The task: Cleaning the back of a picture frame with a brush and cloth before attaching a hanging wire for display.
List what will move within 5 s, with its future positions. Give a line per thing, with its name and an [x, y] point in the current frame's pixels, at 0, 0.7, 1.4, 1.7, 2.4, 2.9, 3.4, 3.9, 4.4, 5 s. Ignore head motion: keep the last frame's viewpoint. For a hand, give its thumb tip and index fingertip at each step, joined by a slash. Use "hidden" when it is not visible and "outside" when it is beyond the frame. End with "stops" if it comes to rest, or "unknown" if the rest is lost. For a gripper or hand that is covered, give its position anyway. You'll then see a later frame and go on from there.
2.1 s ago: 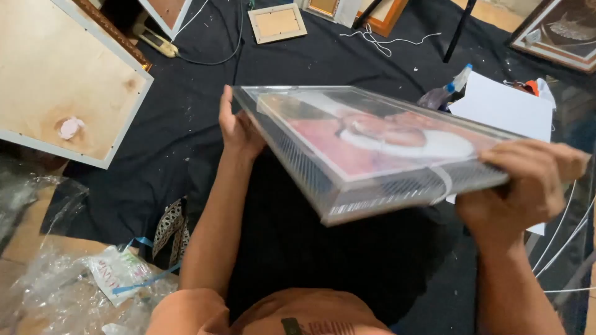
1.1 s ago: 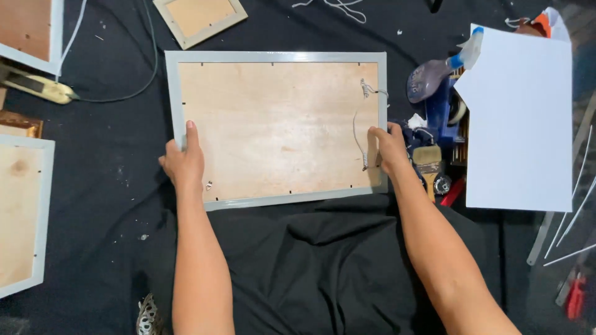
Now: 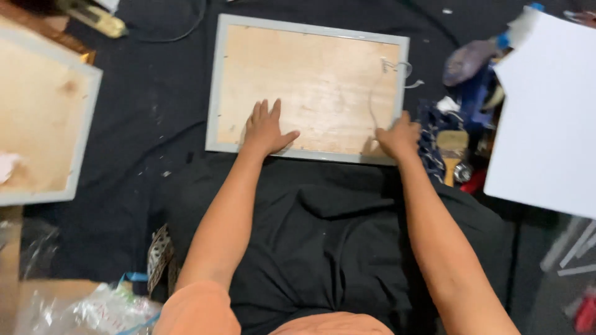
grey picture frame with plywood back and hanging cord: [307, 90] [250, 124] stops
paintbrush with red-tipped wooden handle: [452, 154] [407, 132] [423, 128] [437, 126] [349, 118] [280, 155] [224, 171] [254, 79] [211, 70] [212, 124]
left hand: [298, 133]/[277, 102] [255, 164]/[233, 141] [349, 263]/[324, 239] [357, 261]/[330, 244] [342, 260]/[313, 249] [155, 124]/[159, 121] [153, 118]/[161, 114] [149, 119]/[153, 114] [263, 142]/[236, 122] [268, 146]/[234, 131]
right hand: [376, 129]/[405, 112] [412, 153]/[418, 152] [411, 154]/[434, 141] [423, 156]/[420, 152] [324, 139]/[329, 134] [243, 173]/[250, 176] [212, 164]/[220, 170] [191, 100]/[191, 99] [171, 80]/[163, 73] [166, 108]/[165, 109]

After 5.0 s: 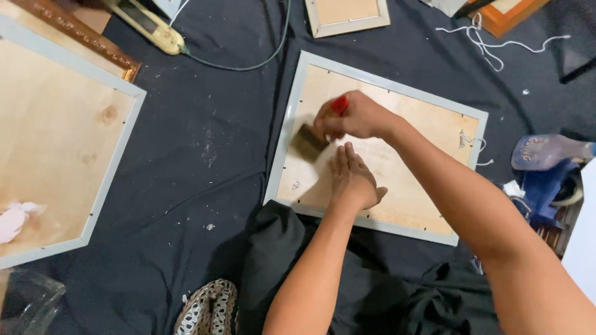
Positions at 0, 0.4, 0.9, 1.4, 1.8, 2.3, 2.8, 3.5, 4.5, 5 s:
grey picture frame with plywood back and hanging cord: [377, 149] [377, 149] [377, 149] [377, 149] [377, 149] [377, 149] [377, 149] [377, 149] [362, 146] [362, 148]
paintbrush with red-tipped wooden handle: [319, 132] [383, 106] [531, 104] [493, 175] [467, 258] [457, 267] stops
navy patterned cleaning rag: [494, 221] [494, 221] [494, 221] [494, 221] [494, 221] [490, 231] outside [409, 209] [269, 159] [274, 152]
left hand: [382, 187]/[351, 154] [370, 190]/[346, 157] [371, 190]/[345, 157] [369, 193]/[345, 162] [363, 188]/[343, 162] [360, 188]/[341, 161] [396, 222]/[376, 193] [406, 187]/[408, 189] [276, 132]/[261, 139] [282, 126]/[267, 127]
right hand: [328, 111]/[323, 110] [392, 100]/[391, 105] [532, 108]/[534, 105] [509, 176]/[503, 176] [468, 270]/[470, 273] [488, 259]/[513, 239] outside [417, 202]/[416, 194] [435, 190]/[442, 192] [429, 186]/[433, 190]

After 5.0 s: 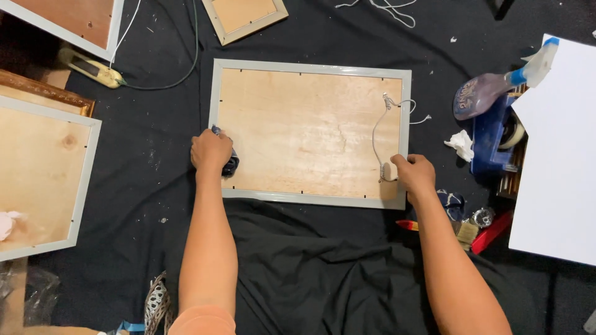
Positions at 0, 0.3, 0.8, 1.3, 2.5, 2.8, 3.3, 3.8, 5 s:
grey picture frame with plywood back and hanging cord: [310, 134] [322, 125] [320, 131] stops
navy patterned cleaning rag: [225, 156] [236, 152] [338, 181] [369, 189] [300, 195] [251, 188] [230, 115] [233, 84] [234, 77]
left hand: [218, 133]/[211, 136] [229, 129]/[218, 131] [337, 163]/[318, 126] [237, 187]/[215, 155] [243, 194]/[214, 162] [244, 194]/[215, 161] [240, 197]/[214, 164] [242, 194]/[207, 160] [292, 141]/[251, 123]
right hand: [396, 158]/[410, 160] [417, 145]/[425, 145] [345, 179]/[340, 168] [363, 201]/[371, 192] [305, 210]/[304, 192] [263, 193]/[263, 182] [249, 134]/[245, 125] [241, 98]/[237, 84] [248, 99]/[242, 87]

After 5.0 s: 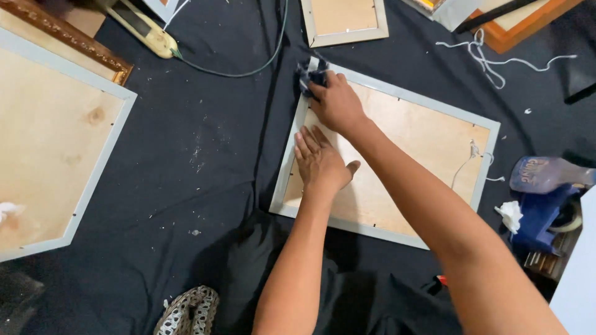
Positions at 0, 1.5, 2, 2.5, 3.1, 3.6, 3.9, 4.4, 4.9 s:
navy patterned cleaning rag: [313, 76] [493, 129] [516, 139] [460, 239] [392, 261] [347, 240] [325, 214] [304, 177] [322, 187]
left hand: [358, 164]/[312, 129] [356, 165]/[317, 132] [354, 165]/[315, 130] [354, 165]/[317, 129] [325, 157]/[261, 125] [281, 148]/[225, 123] [278, 139]/[226, 114] [291, 110]/[249, 88] [324, 125]/[282, 101]
right hand: [314, 103]/[309, 88] [481, 135]/[496, 137] [500, 157]/[507, 144] [469, 246]/[463, 229] [375, 273]/[377, 255] [345, 261]/[348, 248] [334, 228]/[331, 205] [295, 190]/[292, 178] [332, 210]/[335, 204]

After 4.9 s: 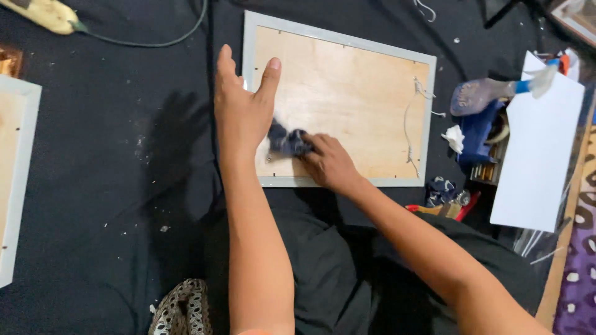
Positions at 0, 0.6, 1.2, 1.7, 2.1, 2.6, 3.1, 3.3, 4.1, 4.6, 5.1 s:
paintbrush with red-tipped wooden handle: [438, 210] [438, 210] [438, 210] [438, 210] [438, 210] [423, 220] [447, 211] [445, 182] [419, 164] [311, 194] [254, 201]
navy patterned cleaning rag: [287, 140] [307, 127] [346, 101] [350, 74] [450, 169] [446, 160] stops
left hand: [276, 66]/[225, 51] [287, 76]/[240, 63] [287, 69]/[241, 60] [291, 75]/[246, 64] [302, 90]/[260, 70] [311, 140]/[282, 107] [356, 162]/[325, 124] [379, 187]/[360, 149] [268, 80]/[234, 51] [151, 89]/[131, 61] [76, 106]/[98, 73]
right hand: [302, 161]/[303, 154] [269, 166]/[279, 160] [344, 109]/[362, 96] [359, 94]/[365, 64] [463, 173]/[465, 147] [383, 215]/[386, 212] [409, 186]/[412, 172] [422, 174]/[428, 160] [407, 157]/[408, 162] [313, 192]/[311, 185] [266, 187]/[265, 186]

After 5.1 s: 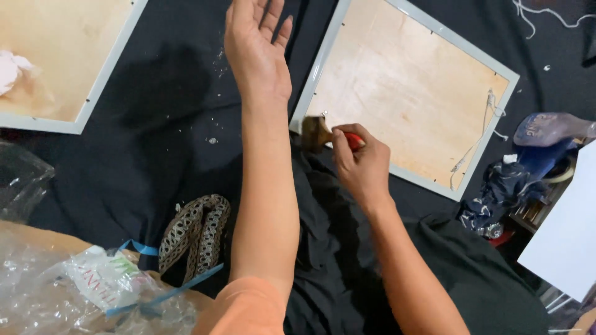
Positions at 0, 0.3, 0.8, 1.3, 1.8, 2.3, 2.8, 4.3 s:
paintbrush with red-tipped wooden handle: [328, 136] [347, 62] outside outside [544, 50] [540, 112] [508, 194] [339, 96]
left hand: outside [276, 7]/outside outside outside outside [342, 11]/[333, 5] [342, 11]/[330, 5] outside
right hand: [338, 133]/[335, 135] [371, 51]/[365, 55] outside outside [562, 53]/[554, 53] [543, 111]/[543, 114] [502, 195]/[501, 194] [333, 103]/[335, 95]

